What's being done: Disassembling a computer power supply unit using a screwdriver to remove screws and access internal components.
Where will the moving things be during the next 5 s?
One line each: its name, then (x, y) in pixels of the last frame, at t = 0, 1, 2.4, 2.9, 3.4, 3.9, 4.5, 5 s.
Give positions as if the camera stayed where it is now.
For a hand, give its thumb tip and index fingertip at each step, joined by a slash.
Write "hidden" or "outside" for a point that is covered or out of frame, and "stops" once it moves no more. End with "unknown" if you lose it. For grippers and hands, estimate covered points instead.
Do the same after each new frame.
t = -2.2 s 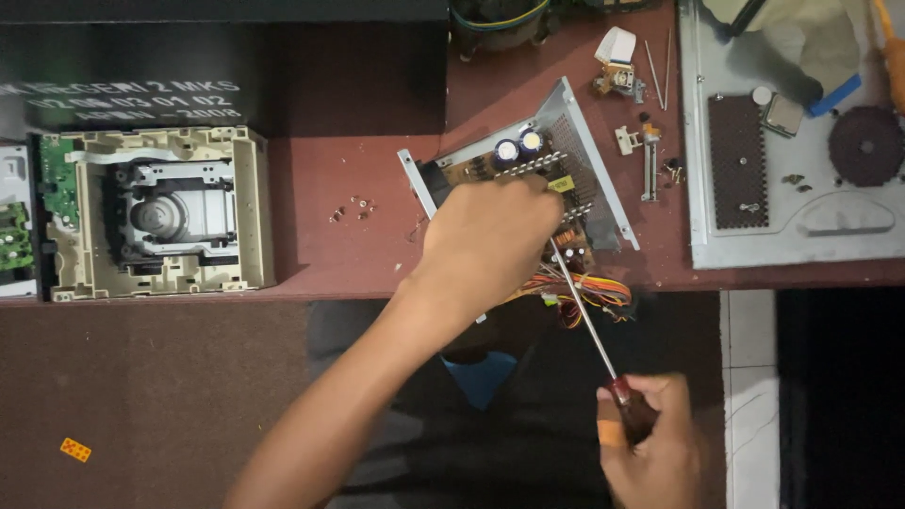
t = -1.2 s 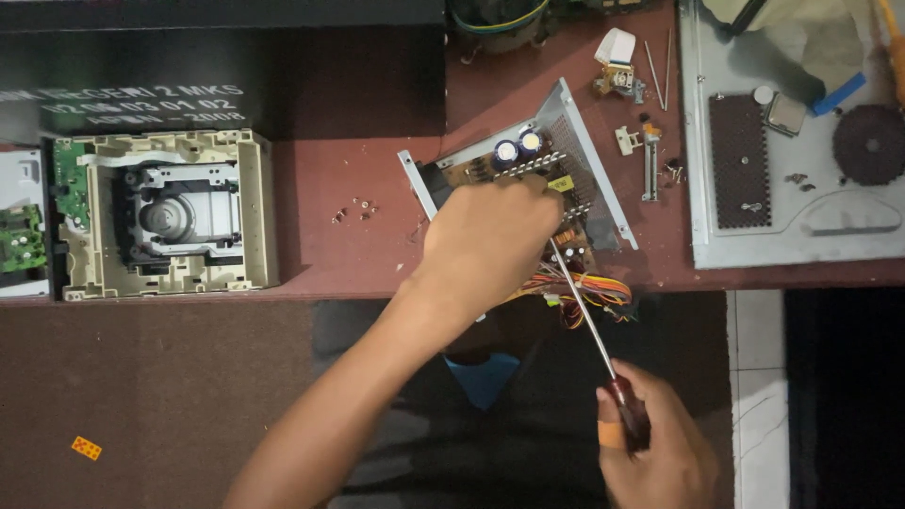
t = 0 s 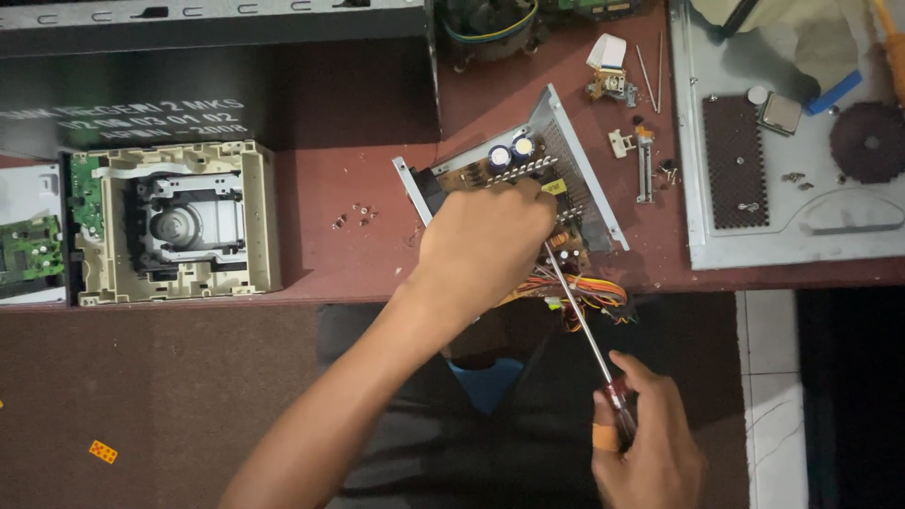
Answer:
red-handled screwdriver: (597, 352) (581, 352) (584, 348) (570, 349) stops
left hand: (521, 223)/(520, 217) (496, 229)/(499, 224) (494, 225)/(490, 230) (497, 230)/(490, 231) (494, 225)/(487, 229) (492, 226)/(490, 229) (497, 232)/(495, 226) (496, 224)/(497, 222)
right hand: (602, 408)/(621, 361) (596, 409)/(589, 377) (580, 386)/(582, 367) (587, 372)/(569, 401) (595, 391)/(576, 386) (582, 396)/(598, 365) (590, 398)/(594, 376) (604, 392)/(572, 377)

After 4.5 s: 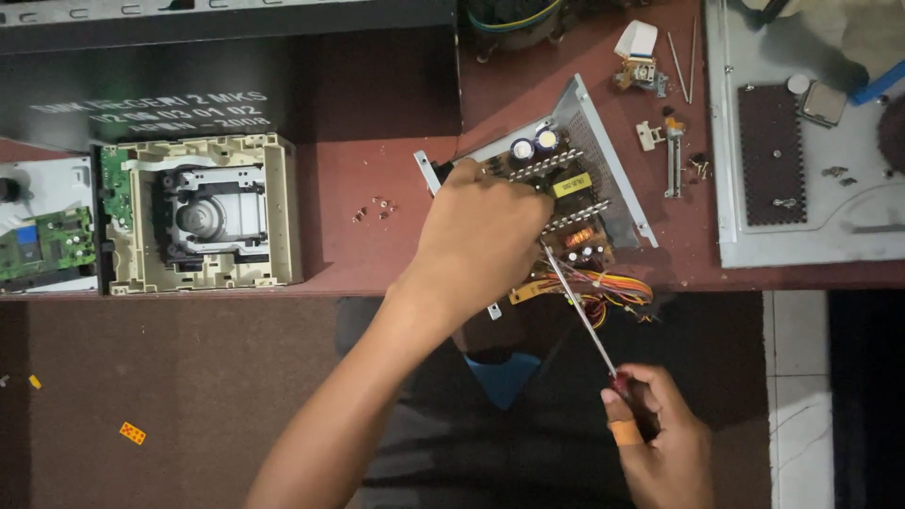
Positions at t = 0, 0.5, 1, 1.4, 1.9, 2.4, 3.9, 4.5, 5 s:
red-handled screwdriver: (601, 349) (596, 350) (601, 349) (603, 344) (619, 331) (628, 343) (861, 203) outside (685, 470)
open power supply unit with wires: (540, 197) (540, 193) (541, 193) (541, 192) (550, 180) (545, 188) (547, 205) (540, 252) (552, 243)
left hand: (519, 233)/(517, 226) (518, 225)/(519, 223) (520, 219)/(519, 223) (522, 220)/(520, 219) (529, 213)/(528, 205) (540, 222)/(529, 205) (552, 316)/(488, 230) (564, 352)/(579, 323) (546, 324)/(559, 306)
right hand: (610, 404)/(616, 382) (626, 399)/(592, 382) (618, 394)/(610, 375) (624, 381)/(646, 334) (640, 377)/(651, 338) (646, 401)/(665, 356) outside/(883, 287) unknown

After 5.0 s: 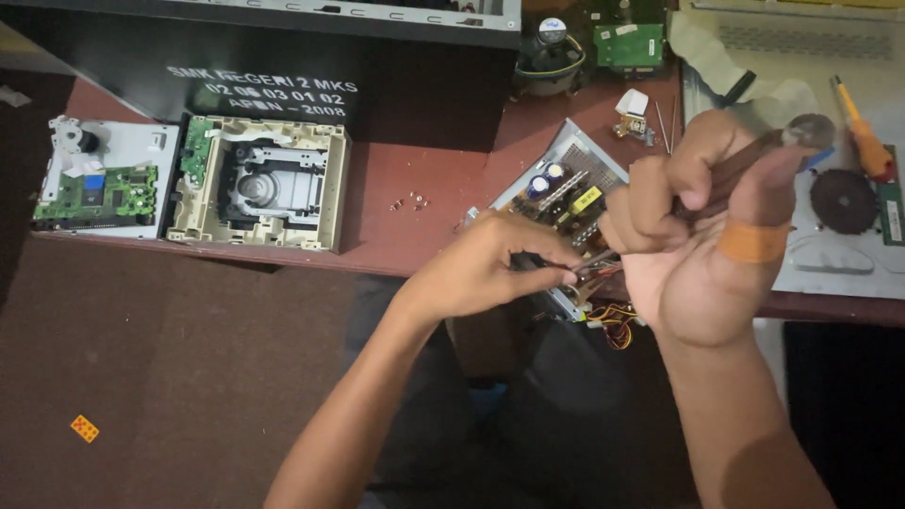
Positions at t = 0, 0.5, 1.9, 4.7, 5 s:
red-handled screwdriver: (686, 209) (658, 233) (597, 191) hidden (725, 406)
open power supply unit with wires: (573, 219) (587, 223) (590, 221) (558, 192) (558, 192)
left hand: (565, 282)/(575, 269) (566, 286)/(584, 274) (553, 285)/(548, 267) (402, 201)/(397, 233) (507, 306)/(491, 285)
right hand: (797, 165)/(697, 203) (775, 169)/(755, 169) (568, 227)/(632, 143) unknown

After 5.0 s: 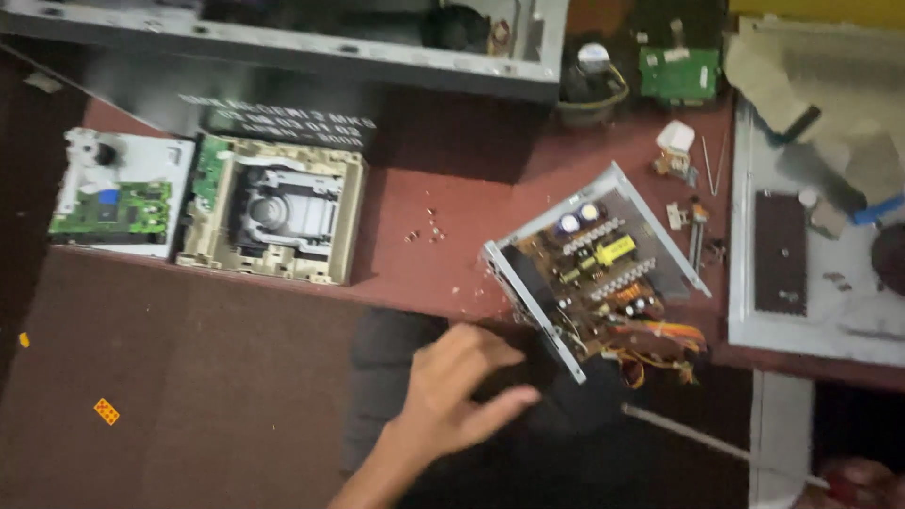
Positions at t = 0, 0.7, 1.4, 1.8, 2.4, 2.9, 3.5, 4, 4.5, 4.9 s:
red-handled screwdriver: (749, 458) (710, 504) (765, 424) (782, 375) (898, 205) (875, 75) (685, 448) (658, 427) (638, 409) (640, 406)
open power supply unit with wires: (597, 269) (635, 309) (641, 327) (645, 326) (664, 301) (641, 252) (646, 258) (661, 255) (648, 253) (638, 246)
left hand: (528, 384)/(513, 357) (617, 380)/(617, 335) (636, 387)/(634, 345) (624, 388)/(612, 349) (673, 384)/(636, 342) (679, 336)/(670, 289) (672, 327)/(698, 298) (632, 333)/(697, 288) (618, 321)/(657, 289) (613, 319)/(645, 285)
right hand: (881, 422)/(882, 417) outside (666, 408)/(711, 424) (687, 374)/(717, 396) outside (904, 139)/(897, 110) (666, 499)/(670, 447) (648, 479)/(645, 431) (634, 465)/(626, 419) (634, 463)/(619, 420)

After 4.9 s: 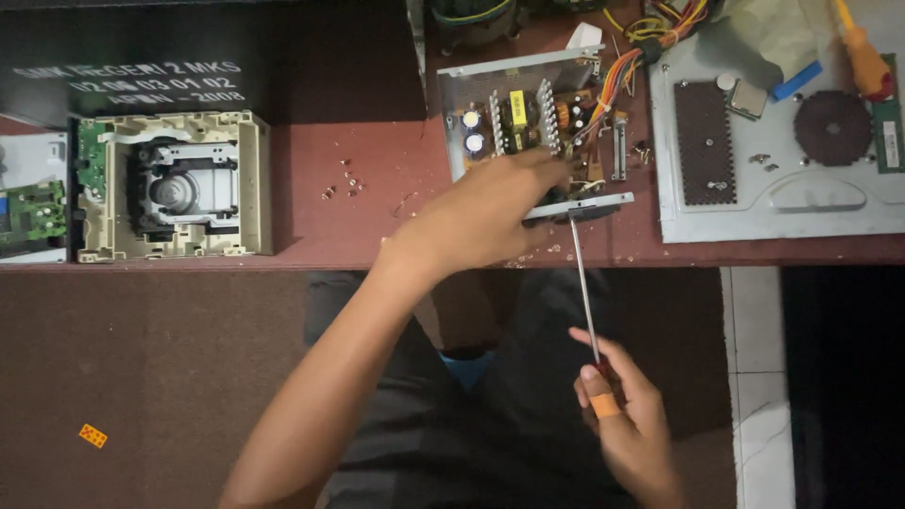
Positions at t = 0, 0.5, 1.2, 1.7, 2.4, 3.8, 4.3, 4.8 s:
red-handled screwdriver: (590, 318) (590, 335) (598, 333) (600, 337) (607, 317) (605, 314) (612, 329) (573, 341)
left hand: (534, 230)/(560, 187) (532, 227)/(567, 187) (527, 224)/(576, 174) (529, 218)/(584, 159) (530, 215)/(583, 162) (540, 220)/(565, 184) (583, 298)/(569, 299) (571, 302)/(593, 313)
right hand: (587, 374)/(573, 335) (612, 387)/(581, 401) (621, 378)/(594, 377) (620, 379)/(574, 363) (601, 365)/(596, 356) (608, 372)/(626, 370) (618, 404)/(629, 362) (607, 423)/(579, 403)

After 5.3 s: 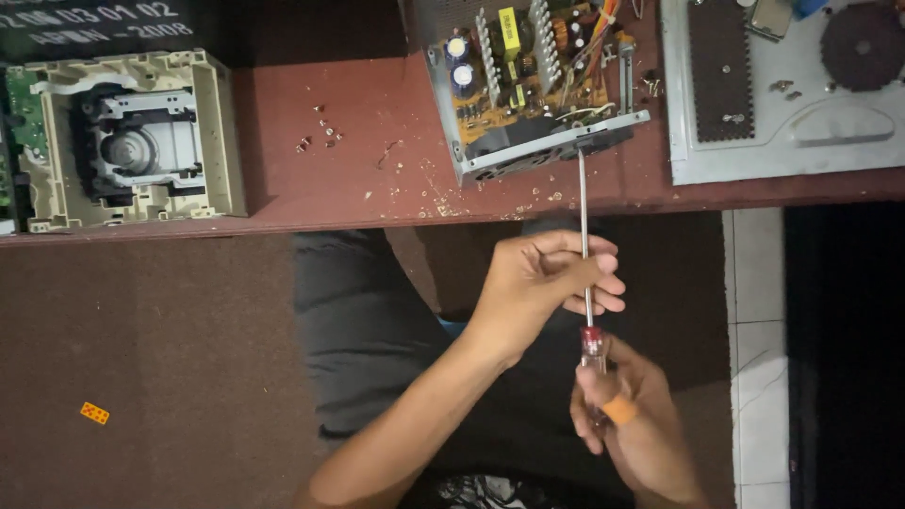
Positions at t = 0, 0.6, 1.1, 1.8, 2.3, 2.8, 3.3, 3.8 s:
red-handled screwdriver: (588, 294) (589, 295) (585, 295) (587, 297) (584, 297) (573, 296) (571, 299) (598, 323)
left hand: (601, 267)/(613, 252) (588, 253)/(599, 235) (584, 256)/(600, 236) (579, 255)/(608, 235) (582, 250)/(607, 235) (580, 243)/(597, 231) (581, 229)/(582, 195) (565, 172)/(576, 161)
right hand: (586, 372)/(574, 362) (583, 377)/(579, 356) (601, 372)/(566, 343) (600, 369)/(557, 349) (603, 370)/(569, 340) (588, 381)/(571, 343) (559, 391)/(555, 354) (588, 423)/(587, 384)

